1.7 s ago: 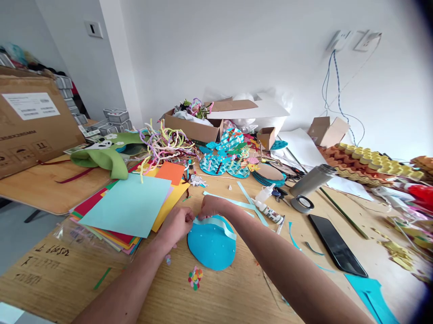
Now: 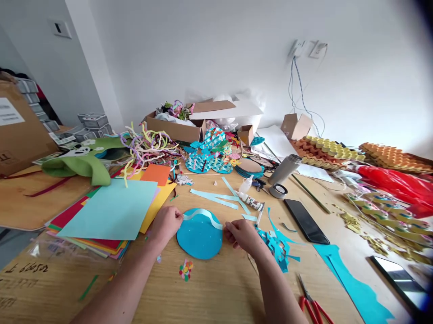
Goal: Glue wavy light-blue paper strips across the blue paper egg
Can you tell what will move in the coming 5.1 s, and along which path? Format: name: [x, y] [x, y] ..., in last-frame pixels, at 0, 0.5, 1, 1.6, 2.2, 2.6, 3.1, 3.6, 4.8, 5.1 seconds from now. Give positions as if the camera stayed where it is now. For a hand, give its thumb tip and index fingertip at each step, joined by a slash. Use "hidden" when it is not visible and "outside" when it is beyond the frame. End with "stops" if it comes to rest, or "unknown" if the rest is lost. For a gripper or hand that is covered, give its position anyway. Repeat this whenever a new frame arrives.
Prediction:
blue paper egg: [200, 234] [200, 228] [210, 229] [209, 224] [207, 221] [208, 225] [208, 224] [208, 223] stops
wavy light-blue paper strip: [202, 212] [203, 211] [210, 214] [210, 214] [208, 215] [208, 211] [208, 214] [208, 221] stops
left hand: [181, 215]/[181, 222] [184, 210]/[182, 214] [191, 209]/[187, 215] [192, 206]/[193, 214] [190, 205]/[190, 211] [190, 206]/[190, 213] [190, 207]/[190, 215] [190, 206]/[189, 215] [190, 205]/[191, 209] [190, 206]/[191, 209]
right hand: [223, 223]/[226, 236] [222, 217]/[224, 231] [230, 213]/[233, 227] [231, 213]/[233, 226] [232, 212]/[229, 225] [228, 216]/[232, 228] [228, 217]/[232, 229] [229, 217]/[232, 228] [230, 215]/[229, 224] [230, 214]/[230, 223]

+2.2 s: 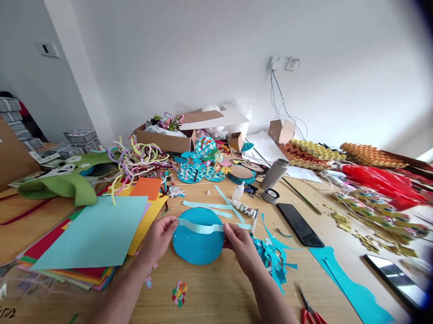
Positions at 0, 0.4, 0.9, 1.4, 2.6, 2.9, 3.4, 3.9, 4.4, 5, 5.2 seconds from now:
blue paper egg: [199, 236] [200, 240] [200, 239] [200, 238] [200, 236] [201, 236] [201, 236] [199, 237] [203, 253] [202, 257] [202, 259]
wavy light-blue paper strip: [200, 229] [201, 225] [201, 228] [200, 235] [200, 237] [200, 236] [200, 233] [200, 233] [206, 245] stops
left hand: [181, 220]/[182, 226] [181, 221]/[182, 228] [181, 221]/[182, 230] [181, 221]/[181, 230] [181, 220]/[183, 223] [181, 221]/[183, 224] [181, 220]/[182, 223] [181, 219]/[181, 228] [189, 227]/[189, 234] [187, 224]/[187, 231] [187, 225]/[185, 236]
right hand: [224, 224]/[222, 237] [221, 228]/[226, 241] [220, 229]/[226, 242] [221, 229]/[226, 241] [222, 227]/[223, 237] [222, 226]/[223, 236] [222, 225]/[225, 237] [222, 226]/[222, 236] [199, 219]/[201, 222] [190, 229]/[191, 229] [190, 229]/[191, 229]

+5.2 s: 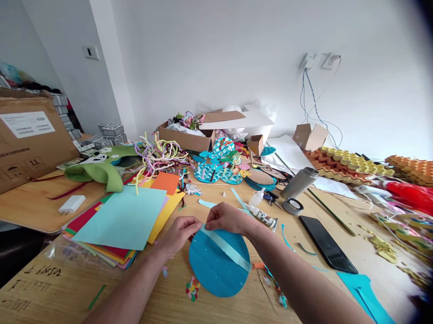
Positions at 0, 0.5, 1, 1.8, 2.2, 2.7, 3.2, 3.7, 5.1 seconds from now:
blue paper egg: [219, 260] [217, 263] [218, 262] [208, 211] [215, 216] [217, 218] [216, 219] [217, 219] [223, 244]
wavy light-blue paper strip: [225, 247] [224, 248] [226, 249] [204, 190] [209, 199] [211, 202] [210, 204] [211, 206] [220, 227]
left hand: [205, 223]/[202, 234] [203, 229]/[201, 234] [203, 232]/[203, 232] [187, 209]/[186, 210] [194, 215]/[194, 213] [198, 218]/[199, 222] [199, 222]/[197, 229] [199, 224]/[197, 230] [202, 235]/[193, 241]
right hand: [207, 228]/[208, 229] [204, 230]/[205, 228] [205, 229]/[207, 228] [250, 222]/[239, 224] [221, 228]/[216, 231] [226, 229]/[220, 232] [226, 229]/[222, 235] [228, 230]/[224, 236] [242, 218]/[244, 232]

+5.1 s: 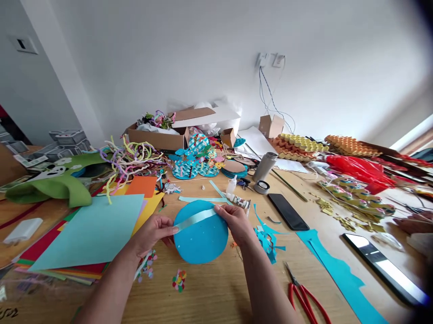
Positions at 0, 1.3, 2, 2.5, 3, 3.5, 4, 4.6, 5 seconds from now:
blue paper egg: [201, 232] [197, 272] [193, 262] [192, 262] [192, 259] [188, 220] [196, 255] [196, 259] [196, 259]
wavy light-blue paper strip: [197, 217] [203, 249] [203, 243] [202, 244] [201, 238] [188, 199] [201, 241] stops
left hand: [181, 229]/[174, 236] [180, 246]/[175, 249] [177, 232]/[175, 238] [176, 237]/[176, 241] [175, 232]/[174, 236] [168, 213]/[169, 211] [176, 228]/[178, 227] [179, 233]/[170, 240] [181, 232]/[171, 239]
right hand: [215, 205]/[219, 217] [182, 234]/[189, 233] [183, 230]/[189, 230] [178, 232]/[185, 229] [176, 227]/[183, 225] [222, 198]/[213, 201] [199, 199]/[198, 204] [178, 227]/[187, 226] [178, 227]/[186, 226]

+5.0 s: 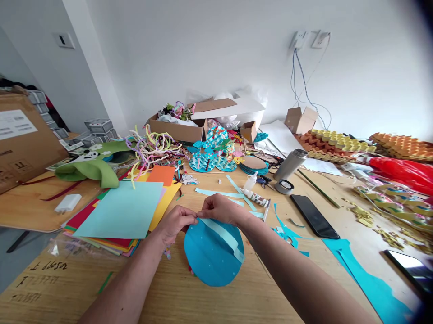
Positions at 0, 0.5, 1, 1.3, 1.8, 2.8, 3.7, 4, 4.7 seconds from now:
blue paper egg: [214, 249] [211, 216] [212, 212] [212, 214] [213, 219] [214, 223] [211, 229] stops
wavy light-blue paper strip: [223, 232] [212, 200] [213, 207] [213, 208] [214, 209] [213, 197] [209, 205] stops
left hand: [200, 222]/[190, 227] [191, 206]/[193, 204] [194, 205]/[195, 203] [193, 203]/[195, 206] [196, 204]/[195, 210] [190, 195]/[195, 204] [183, 215]/[193, 210] [187, 216]/[193, 217] [189, 221]/[195, 221]
right hand: [196, 216]/[204, 217] [243, 194]/[233, 201] [237, 209]/[230, 214] [237, 210]/[231, 216] [236, 211]/[232, 220] [235, 214]/[233, 223] [227, 218]/[227, 228] [228, 219]/[227, 226] [217, 219]/[214, 206]

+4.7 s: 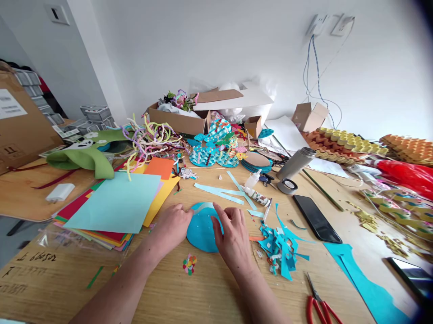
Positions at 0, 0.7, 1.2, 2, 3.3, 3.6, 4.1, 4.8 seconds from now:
right hand: [216, 218]/[213, 204] [213, 220]/[210, 206] [219, 223]/[212, 208] [218, 215]/[214, 206] [223, 217]/[212, 209] [222, 221]/[211, 209] [217, 227]/[212, 210] [217, 226]/[211, 210]

